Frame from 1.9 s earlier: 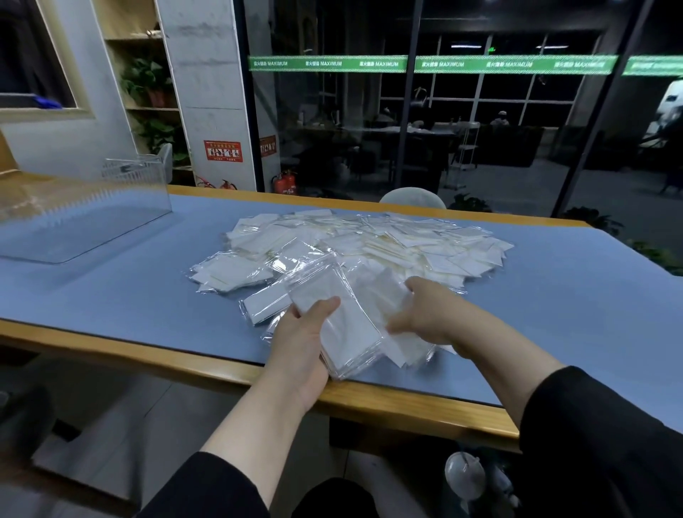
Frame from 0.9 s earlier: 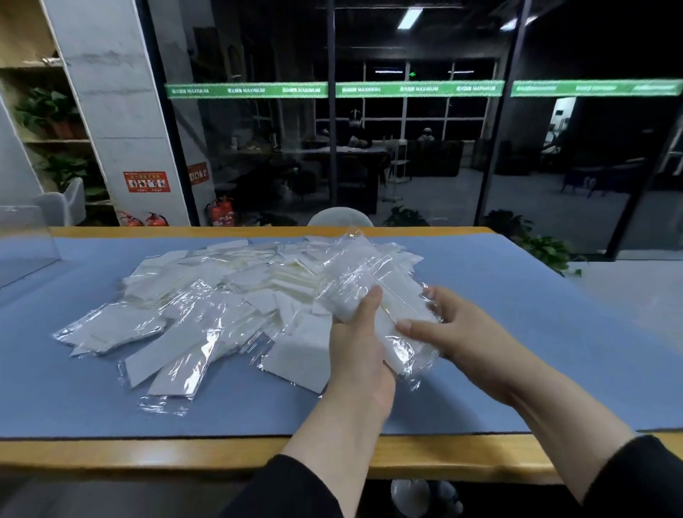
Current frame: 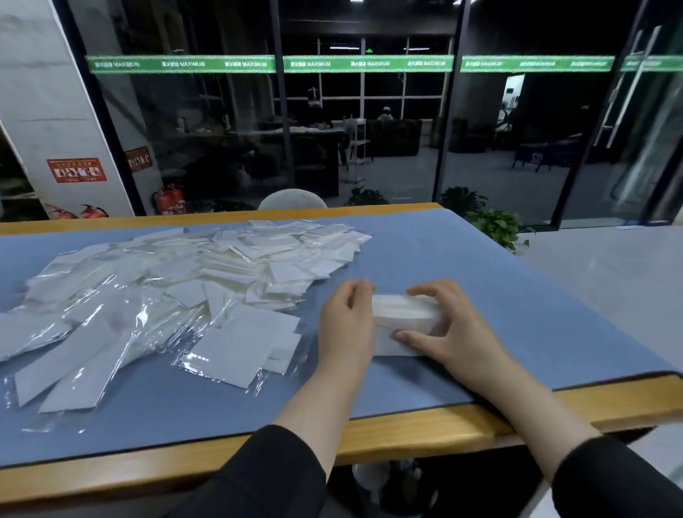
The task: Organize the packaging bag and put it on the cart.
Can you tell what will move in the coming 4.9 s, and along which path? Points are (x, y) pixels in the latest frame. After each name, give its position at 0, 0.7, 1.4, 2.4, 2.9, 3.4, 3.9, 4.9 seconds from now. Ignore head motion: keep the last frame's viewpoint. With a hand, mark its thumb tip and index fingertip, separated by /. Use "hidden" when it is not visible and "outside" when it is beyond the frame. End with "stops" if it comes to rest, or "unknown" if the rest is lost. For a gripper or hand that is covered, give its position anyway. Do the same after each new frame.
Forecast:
stack of white packets in clear bags: (401, 323) (406, 320) (555, 274) hidden outside outside outside outside
left hand: (366, 278)/(377, 286) (383, 278)/(375, 271) (529, 290)/(531, 257) outside outside outside outside outside
right hand: (397, 337)/(407, 294) (421, 333)/(417, 302) (583, 305)/(590, 256) unknown

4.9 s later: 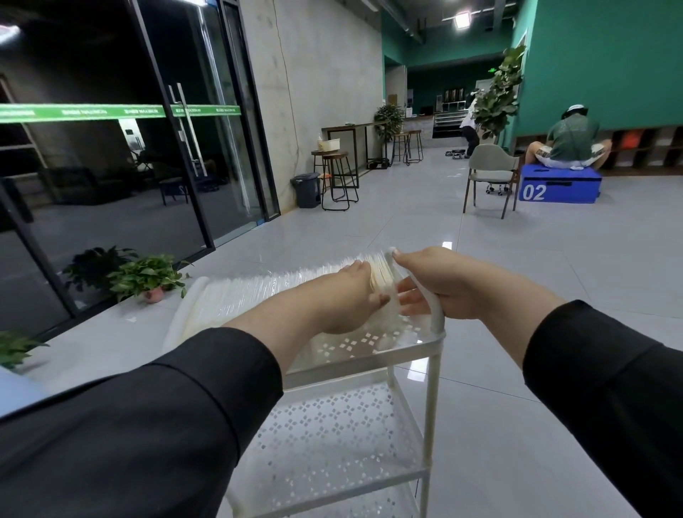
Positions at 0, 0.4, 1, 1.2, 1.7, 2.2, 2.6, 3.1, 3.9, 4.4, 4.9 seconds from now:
left hand: (385, 293)/(362, 280) (392, 295)/(368, 265) (296, 265)/(289, 249) (150, 287)/(160, 268) unknown
right hand: (389, 253)/(394, 276) (392, 257)/(392, 278) (400, 217)/(396, 220) (235, 238)/(234, 237) unknown

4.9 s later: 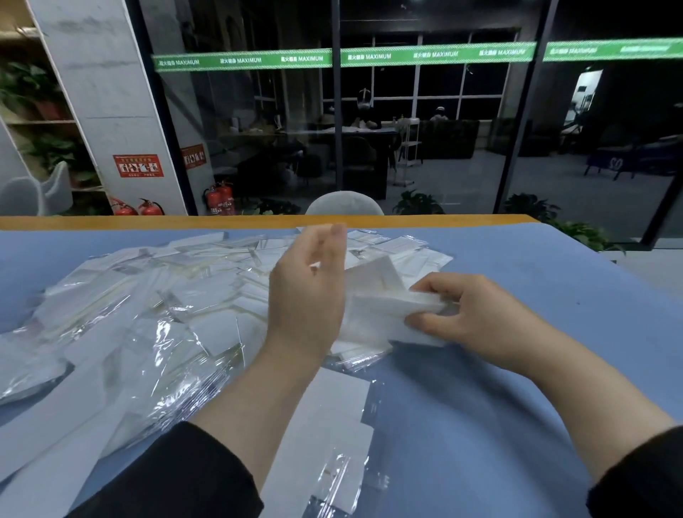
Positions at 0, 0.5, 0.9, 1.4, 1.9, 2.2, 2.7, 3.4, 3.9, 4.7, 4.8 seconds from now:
stack of white packets in clear bags: (390, 308) (399, 305) (385, 297) (392, 299) (373, 266) (224, 224) (224, 254) (240, 255) (261, 273) (307, 285) (305, 291)
left hand: (339, 224)/(350, 246) (398, 260)/(392, 251) (324, 263)/(327, 284) (364, 243)/(355, 247) (364, 244)/(369, 244) (214, 191)/(208, 202) (192, 240)/(188, 246) (208, 242)/(205, 246) (221, 243)/(234, 237) (242, 230)/(277, 252) (259, 249)/(274, 255)
right hand: (410, 318)/(414, 308) (401, 313)/(417, 316) (411, 294)/(409, 291) (411, 302)/(405, 296) (382, 281)/(375, 273) (366, 304)/(373, 285) (304, 295)/(298, 240) (319, 256)/(324, 264) (334, 218)/(322, 211) (271, 230)/(262, 232) (268, 216)/(253, 226)

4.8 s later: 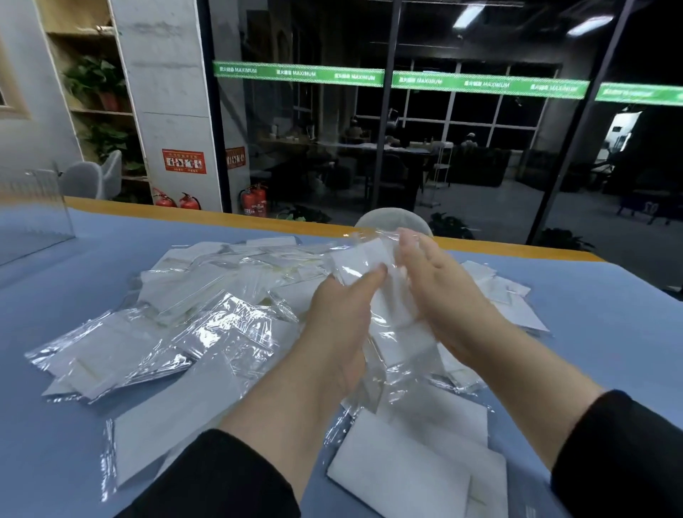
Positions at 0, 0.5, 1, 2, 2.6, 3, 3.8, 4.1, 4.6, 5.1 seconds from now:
stack of white packets in clear bags: (384, 304) (395, 318) (388, 278) (401, 298) (495, 342) (519, 396) (515, 390) (526, 318) (413, 267) (419, 277)
left hand: (387, 261)/(394, 268) (417, 306)/(408, 290) (389, 304)/(384, 277) (422, 280)/(421, 277) (419, 246)/(438, 243) (492, 312)/(516, 334) (494, 325)/(505, 339) (521, 299)/(465, 285) (420, 249)/(403, 262) (428, 255)/(411, 259)
right hand: (404, 232)/(382, 239) (437, 286)/(418, 270) outside/(418, 390) (423, 294)/(417, 270) (535, 373)/(513, 334) (517, 422)/(515, 363) (521, 409)/(521, 351) (545, 343)/(561, 309) (488, 285)/(501, 248) (443, 295)/(455, 259)

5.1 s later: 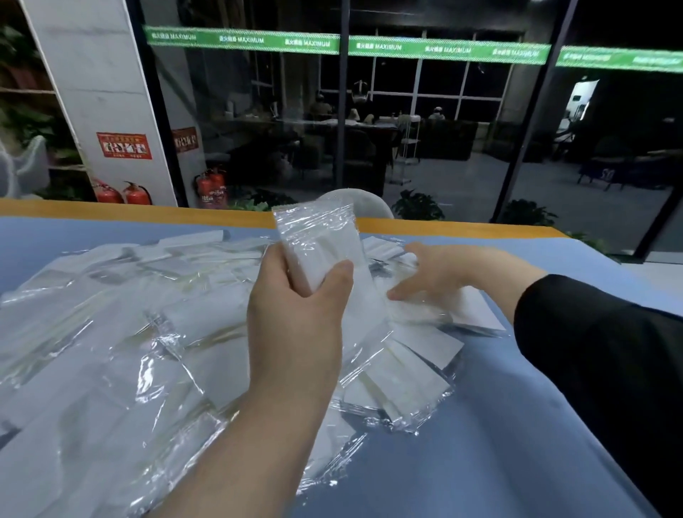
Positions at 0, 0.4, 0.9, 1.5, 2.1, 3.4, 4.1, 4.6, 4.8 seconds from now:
stack of white packets in clear bags: (336, 286) (334, 284) (344, 285) (368, 306) (430, 314) (627, 473) (625, 476) (675, 507) (664, 498)
left hand: (346, 256)/(326, 262) (350, 250)/(324, 258) (343, 255)/(310, 283) (378, 277)/(358, 278) (392, 288)/(393, 286) (570, 324)/(561, 406) (600, 363)/(573, 418) (677, 405)/(635, 397) (592, 378)/(628, 413)
right hand: (390, 292)/(406, 247) (427, 258)/(426, 264) (554, 235)/(539, 224) (510, 342)/(515, 333) (503, 303)/(489, 291) (633, 515)/(613, 406) (655, 499)/(633, 386) outside (651, 510)/(672, 405)

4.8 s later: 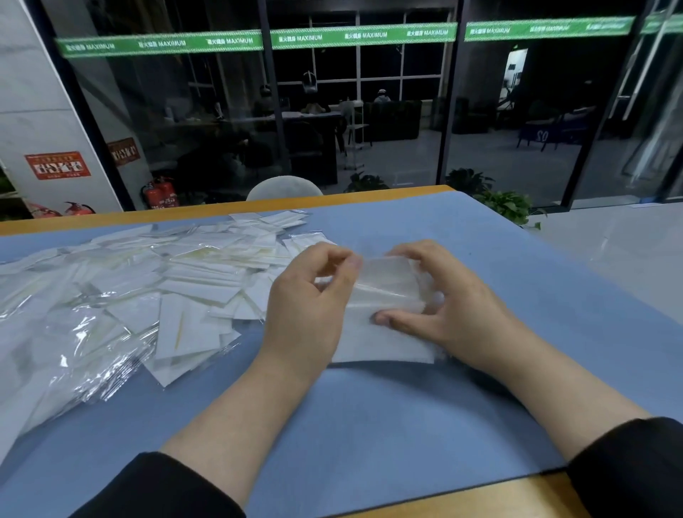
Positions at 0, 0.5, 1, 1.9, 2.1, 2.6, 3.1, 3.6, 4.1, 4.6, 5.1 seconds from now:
stack of white packets in clear bags: (382, 312) (373, 319) (370, 305) (372, 310) (376, 308) (368, 305) (376, 308) (377, 305) (367, 301) (368, 305) (374, 306)
left hand: (351, 258)/(359, 269) (305, 237)/(320, 257) (285, 226)/(298, 227) (319, 246)/(340, 265) (333, 241)/(348, 267) (342, 255)/(345, 270) (335, 258)/(344, 275) (364, 276)/(360, 291) (299, 242)/(322, 256) (310, 269)/(321, 255) (330, 250)/(345, 275)
right hand: (376, 320)/(383, 261) (382, 328)/(388, 281) (390, 320)/(394, 276) (388, 325)/(394, 272) (386, 327)/(397, 250) (376, 319)/(380, 281) (380, 324)/(392, 243) (378, 325)/(382, 269) (382, 314)/(390, 270) (381, 322)/(392, 251) (383, 324)/(389, 254)

